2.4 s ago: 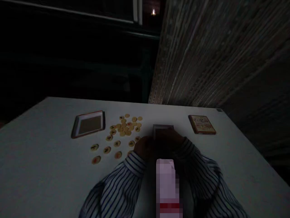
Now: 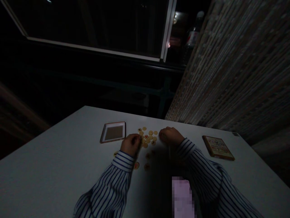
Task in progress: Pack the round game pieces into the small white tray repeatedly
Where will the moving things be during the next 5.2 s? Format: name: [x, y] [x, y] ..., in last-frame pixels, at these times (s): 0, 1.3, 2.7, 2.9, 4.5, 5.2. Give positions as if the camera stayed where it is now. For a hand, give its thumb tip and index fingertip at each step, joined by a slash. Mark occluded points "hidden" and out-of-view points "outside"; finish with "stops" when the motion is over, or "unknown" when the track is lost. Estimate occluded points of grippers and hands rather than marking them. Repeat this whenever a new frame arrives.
left hand: [140, 138]/[140, 137] [147, 132]/[146, 126] [129, 133]/[130, 131] [132, 135]/[131, 134] unknown
right hand: [162, 137]/[160, 136] [150, 127]/[151, 128] [151, 128]/[150, 128] [150, 129]/[150, 128] [155, 130]/[153, 129] [152, 133]/[150, 132]

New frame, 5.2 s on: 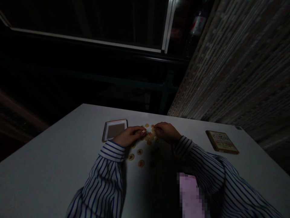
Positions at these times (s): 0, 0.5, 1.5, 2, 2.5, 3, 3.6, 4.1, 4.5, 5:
round wooden game piece with red character: [153, 128] [143, 134] hidden hidden hidden hidden hidden hidden hidden hidden
right hand: [156, 130]/[153, 129] [151, 134]/[148, 132] [144, 143]/[145, 140] [143, 146]/[145, 144] [150, 143]/[151, 141] [150, 144]/[150, 142] [150, 137]/[149, 135] [153, 132]/[152, 132] [153, 133]/[154, 133] [163, 131]/[162, 130]

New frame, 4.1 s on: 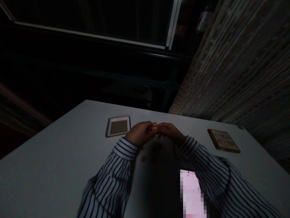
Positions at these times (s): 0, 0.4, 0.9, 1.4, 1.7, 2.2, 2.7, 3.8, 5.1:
round wooden game piece with red character: [155, 130] [155, 130] [158, 131] [163, 134] [166, 136] [171, 140] [174, 139] [180, 135] hidden
left hand: [155, 133]/[155, 130] [156, 131]/[156, 130] [159, 133]/[159, 131] [165, 136]/[165, 134] [168, 138]/[168, 136] [175, 141]/[174, 139] [178, 142]/[177, 139] [180, 135]/[179, 136] [176, 141]/[175, 145]
right hand: [156, 129]/[155, 129] [156, 129]/[157, 130] [166, 128]/[165, 127] [177, 131]/[175, 129] [178, 137]/[176, 135] [179, 142]/[177, 140] [180, 141]/[178, 139] [185, 137]/[181, 136] [180, 146]/[180, 145]

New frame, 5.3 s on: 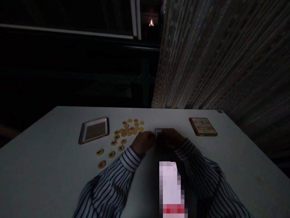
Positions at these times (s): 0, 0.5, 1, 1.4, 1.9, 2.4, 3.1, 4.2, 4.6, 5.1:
left hand: [153, 138]/[155, 140] [154, 139]/[157, 137] [155, 141]/[158, 138] [154, 141]/[157, 138] [155, 142]/[157, 138] [153, 139]/[155, 135] [144, 127]/[144, 129] [123, 120]/[123, 119] [121, 120]/[119, 119] [108, 119]/[108, 118]
right hand: [159, 140]/[161, 140] [161, 140]/[162, 141] [161, 141]/[161, 141] [161, 142]/[161, 142] [161, 141]/[161, 141] [163, 137]/[162, 135] [163, 128]/[162, 128] [163, 128]/[160, 125] [164, 129]/[160, 125] [161, 133]/[158, 128]

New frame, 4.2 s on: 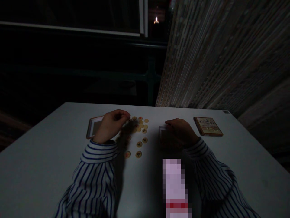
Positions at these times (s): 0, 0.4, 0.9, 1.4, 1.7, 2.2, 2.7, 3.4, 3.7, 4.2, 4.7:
round wooden game piece with red character: [128, 154] [128, 154] [128, 154] [128, 154] [128, 154] [127, 156] [128, 156] [129, 155] [132, 157] [141, 153] [152, 145]
left hand: [129, 117]/[130, 116] [127, 117]/[126, 116] [115, 116]/[115, 114] [106, 122]/[107, 120] [113, 142]/[115, 139] [127, 161]/[128, 154] [127, 159]/[128, 154] [128, 159]/[128, 153] [132, 159]/[130, 152] [142, 155]/[140, 149] [154, 146]/[152, 141]
right hand: [168, 126]/[165, 123] [168, 127]/[165, 123] [166, 131]/[163, 126] [161, 135]/[158, 132] [152, 143]/[151, 141] [137, 157]/[138, 152] [135, 158]/[136, 156] [138, 158]/[138, 154] [148, 156]/[145, 148] [161, 145]/[158, 139] [167, 141]/[165, 135]

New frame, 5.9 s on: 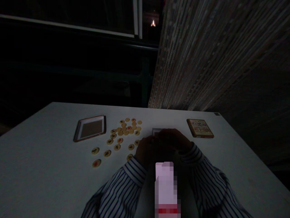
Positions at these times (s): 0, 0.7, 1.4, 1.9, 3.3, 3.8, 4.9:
left hand: [159, 142]/[159, 142] [159, 143]/[160, 142] [155, 142]/[154, 138] [153, 142]/[153, 137] [152, 140]/[153, 137] [151, 140]/[153, 137] [154, 143]/[153, 140]
right hand: [160, 137]/[159, 137] [158, 139]/[158, 140] [157, 137]/[155, 137] [157, 138]/[153, 137] [155, 141]/[153, 140] [155, 141]/[154, 140] [162, 141]/[162, 140]

